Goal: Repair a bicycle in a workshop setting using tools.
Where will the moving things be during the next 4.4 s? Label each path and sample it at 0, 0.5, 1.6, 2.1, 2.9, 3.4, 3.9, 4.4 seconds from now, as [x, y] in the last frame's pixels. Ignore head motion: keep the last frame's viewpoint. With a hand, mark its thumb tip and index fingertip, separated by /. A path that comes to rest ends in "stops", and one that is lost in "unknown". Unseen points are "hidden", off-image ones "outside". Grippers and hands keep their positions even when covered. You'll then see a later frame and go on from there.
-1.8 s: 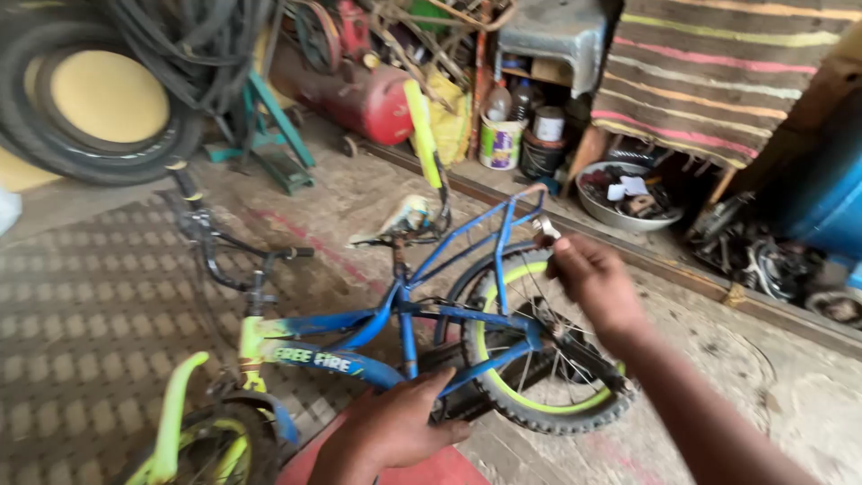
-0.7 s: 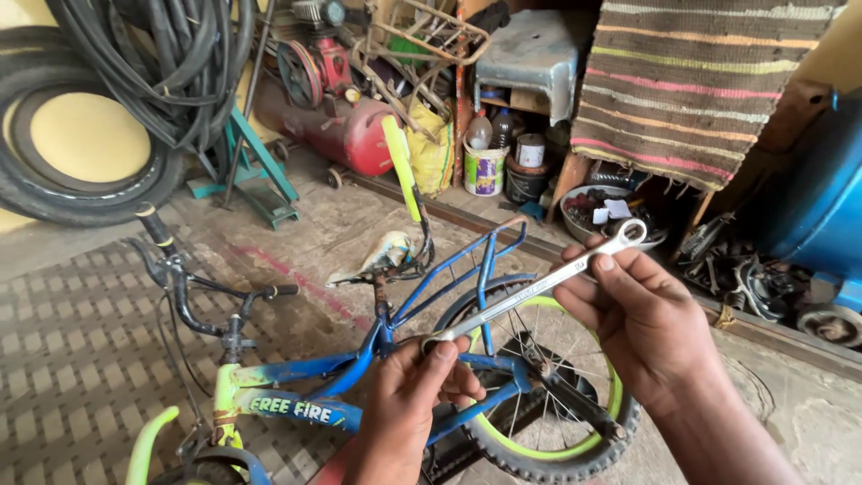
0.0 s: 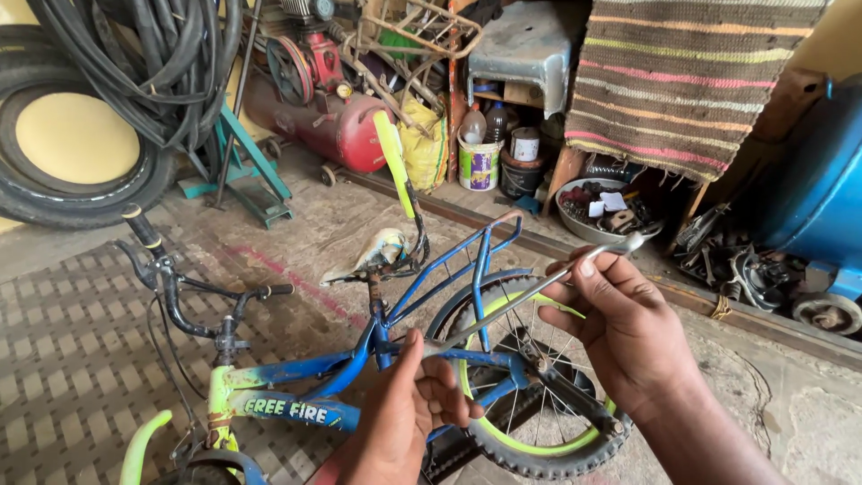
silver ring spanner: [531, 292] [599, 346] [603, 412] [636, 340] [625, 426] [614, 438] [618, 436] [619, 404]
blue and neon green child's bicycle: [380, 358] [380, 358] [383, 377] [385, 375] [382, 376] [383, 373] [383, 380] [379, 368]
left hand: [410, 335]/[445, 383] [565, 433]/[563, 467] [586, 428]/[594, 432] [588, 432]/[596, 437] [580, 431]/[587, 438] [578, 430]/[597, 440] [557, 421]/[583, 441] [560, 423]/[589, 451]
right hand: [589, 268]/[577, 269] [600, 279]/[582, 289] [573, 412]/[576, 407] [643, 317]/[629, 331] [647, 426]/[635, 425] [627, 441]/[621, 444] [610, 440]/[622, 454] [610, 409]/[623, 418]

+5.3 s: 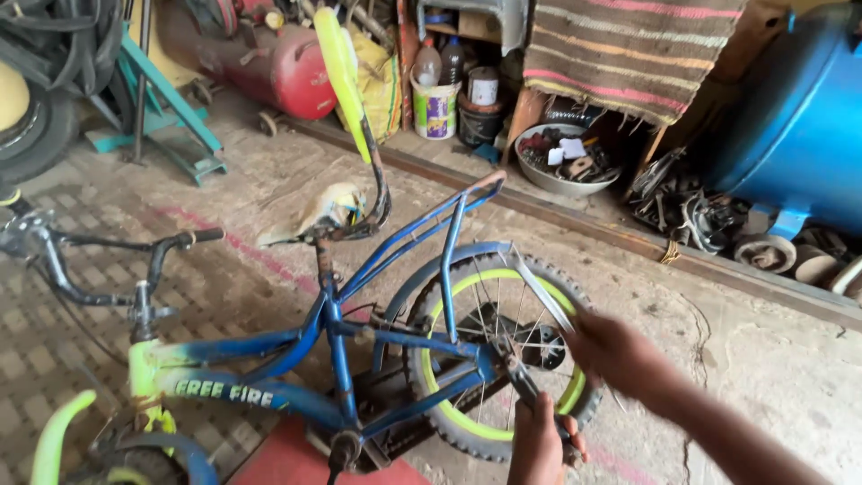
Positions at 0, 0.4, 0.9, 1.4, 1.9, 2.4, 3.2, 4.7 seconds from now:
silver ring spanner: [568, 326] [589, 412] [578, 427] [584, 383] [503, 275] [589, 399] [485, 305] [597, 361]
left hand: [543, 394]/[551, 402] [537, 402]/[554, 406] [533, 401]/[549, 407] [539, 402]/[547, 405] [539, 400]/[547, 405] [542, 404]/[552, 402] [545, 413]/[549, 420] [540, 407]/[549, 420]
right hand: [564, 336]/[567, 347] [590, 416]/[590, 428] [572, 417]/[575, 437] [562, 385]/[561, 385] [497, 320]/[492, 316] [549, 379]/[547, 381] [493, 327]/[502, 332] [558, 349]/[547, 341]

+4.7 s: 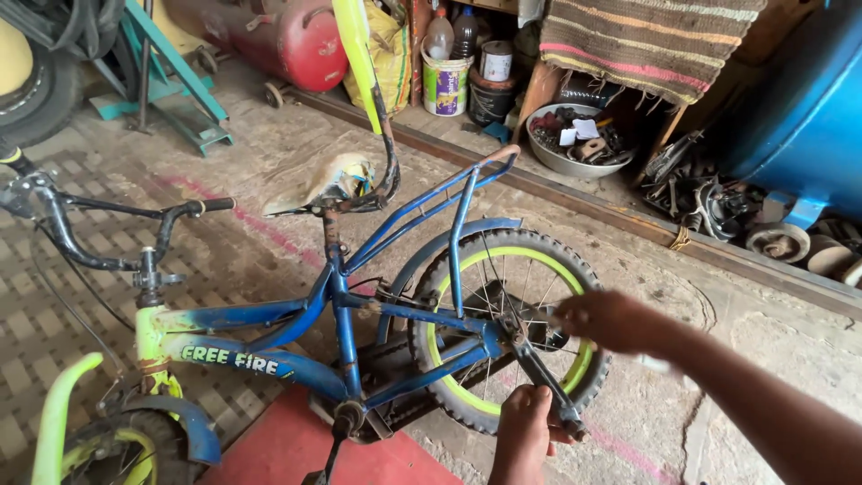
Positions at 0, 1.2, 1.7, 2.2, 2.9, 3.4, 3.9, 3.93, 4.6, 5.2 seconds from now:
silver ring spanner: [603, 342] [607, 362] [590, 361] [520, 267] [589, 359] [517, 259] [595, 394] [593, 396] [552, 264] [489, 356]
left hand: [542, 387]/[551, 400] [540, 392]/[549, 403] [541, 391]/[548, 403] [542, 390]/[553, 404] [538, 390]/[547, 402] [543, 390]/[551, 400] [543, 391]/[550, 403] [543, 392]/[551, 403] [536, 393]/[545, 407] [487, 364]/[485, 376]
right hand: [563, 329]/[553, 321] [559, 342]/[550, 335] [550, 355]/[535, 349] [524, 319]/[513, 318] [551, 356]/[532, 350] [520, 311]/[498, 313] [553, 367]/[538, 353] [553, 368]/[538, 354] [540, 302]/[516, 306] [549, 366]/[552, 337]

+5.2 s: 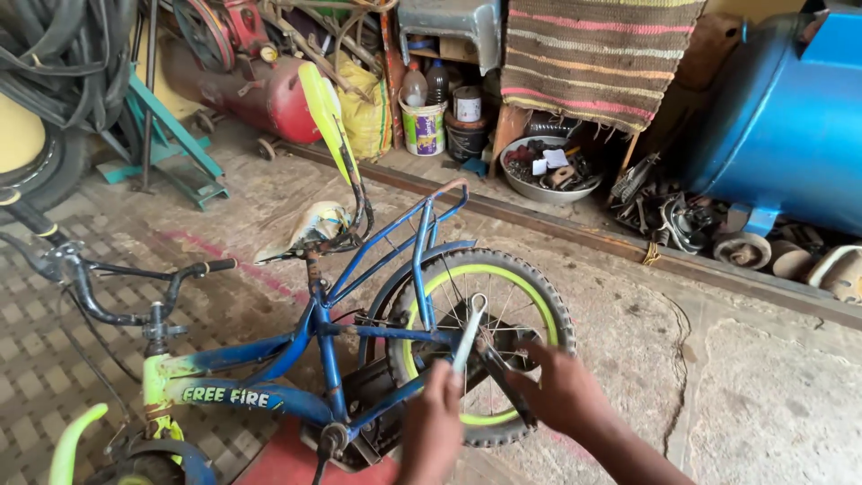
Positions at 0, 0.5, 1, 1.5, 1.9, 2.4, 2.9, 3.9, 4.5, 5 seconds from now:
silver ring spanner: [458, 366] [411, 342] [412, 354] [468, 406] [413, 328] [431, 310] [441, 294] [450, 400] [435, 299] [429, 306]
left hand: [455, 373]/[457, 385] [430, 339]/[407, 350] [433, 350]/[412, 369] [471, 405]/[477, 417] [443, 334]/[425, 332] [454, 328]/[436, 325] [462, 322]/[438, 308] [456, 385]/[454, 404] [455, 330]/[443, 319] [454, 326]/[431, 317]
right hand: [508, 370]/[510, 343] [525, 394]/[517, 375] [525, 402]/[516, 381] [525, 408]/[519, 388] [529, 405]/[520, 388] [528, 404]/[517, 388] stops

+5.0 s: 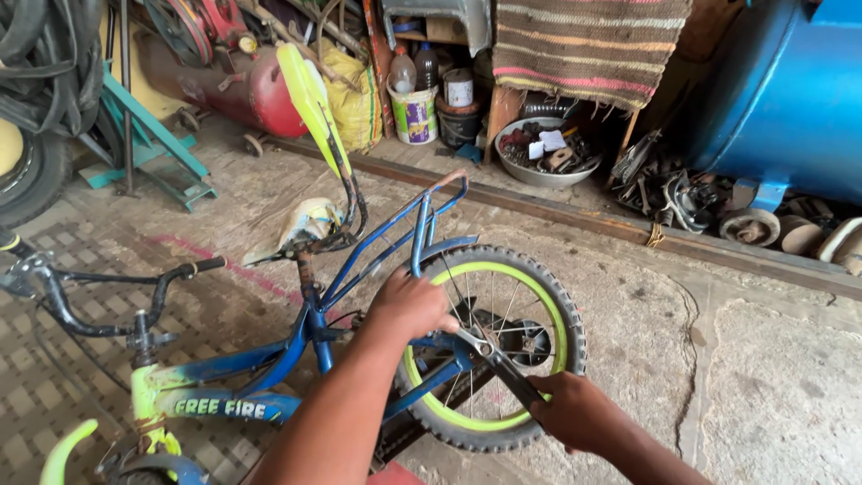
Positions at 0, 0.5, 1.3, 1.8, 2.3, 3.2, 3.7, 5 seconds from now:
silver ring spanner: [428, 311] [484, 414] [433, 306] [490, 423] [415, 340] [440, 308] [457, 404] [421, 325]
left hand: [456, 331]/[431, 322] [483, 399]/[495, 417] [459, 336]/[434, 328] [490, 400]/[500, 413] [459, 345]/[438, 354] [470, 334]/[443, 334] [468, 389]/[465, 406] [461, 335]/[434, 336]

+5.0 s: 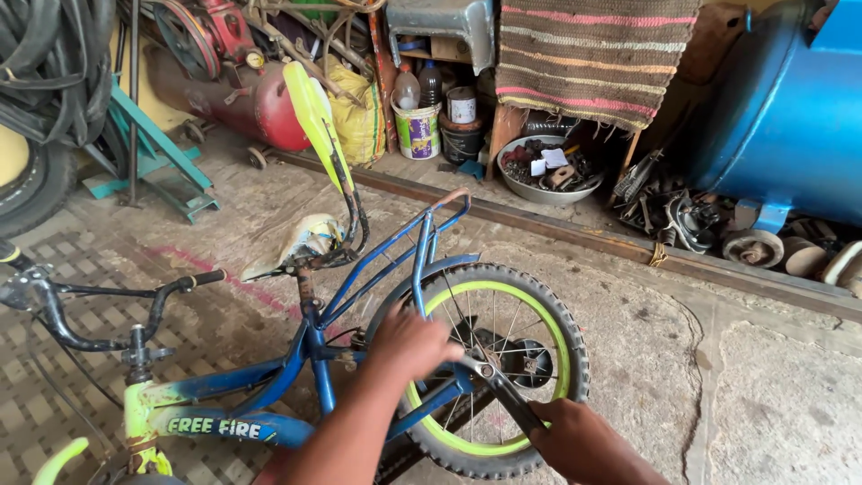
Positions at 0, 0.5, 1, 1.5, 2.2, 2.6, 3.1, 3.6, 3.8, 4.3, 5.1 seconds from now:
silver ring spanner: [420, 344] [443, 418] [426, 327] [434, 413] [461, 428] [475, 438] [422, 381] [428, 346] [431, 331] [467, 434] [431, 328]
left hand: [462, 354]/[434, 355] [453, 394]/[459, 408] [466, 350]/[447, 354] [459, 388]/[445, 405] [469, 412]/[471, 429] [477, 423]/[482, 430] [462, 372]/[438, 386] [470, 367]/[449, 363] [467, 366]/[445, 354] [481, 422]/[491, 441] [474, 374]/[452, 361]
right hand: [536, 430]/[522, 413] [534, 429]/[522, 411] [535, 425]/[521, 414] [535, 429]/[527, 429] [518, 421]/[510, 385] [516, 420]/[504, 393] stops

